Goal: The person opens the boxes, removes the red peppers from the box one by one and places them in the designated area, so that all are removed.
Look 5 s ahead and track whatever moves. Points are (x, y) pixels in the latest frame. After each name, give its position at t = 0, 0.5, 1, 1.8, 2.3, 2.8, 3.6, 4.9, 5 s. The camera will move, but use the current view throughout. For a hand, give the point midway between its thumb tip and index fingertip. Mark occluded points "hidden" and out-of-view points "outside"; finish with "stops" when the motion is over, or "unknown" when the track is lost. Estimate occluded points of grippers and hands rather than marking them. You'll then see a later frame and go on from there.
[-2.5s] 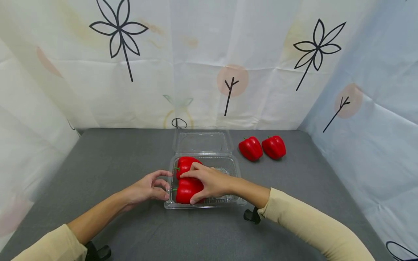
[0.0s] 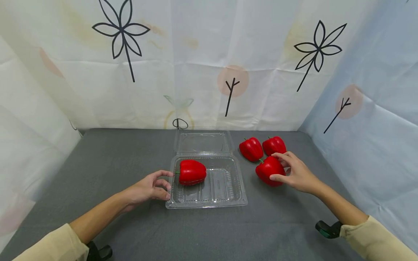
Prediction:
red bell pepper: (271, 171) (287, 170) (292, 169) stops
right hand: (272, 168) (288, 165) (294, 164) (293, 162) (283, 155) (250, 153) (208, 167) (191, 170) (191, 170)

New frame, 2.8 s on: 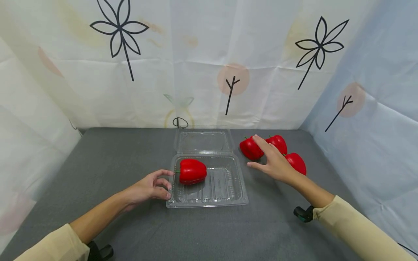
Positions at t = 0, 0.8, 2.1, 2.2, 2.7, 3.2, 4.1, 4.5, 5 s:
red bell pepper: (193, 171) (193, 171) (193, 171) (192, 171) (193, 172) (194, 175) (225, 176) (241, 169) (258, 165)
right hand: (250, 152) (209, 167) (192, 170) (191, 170) (190, 170) (191, 174) (225, 175) (242, 170) (260, 166)

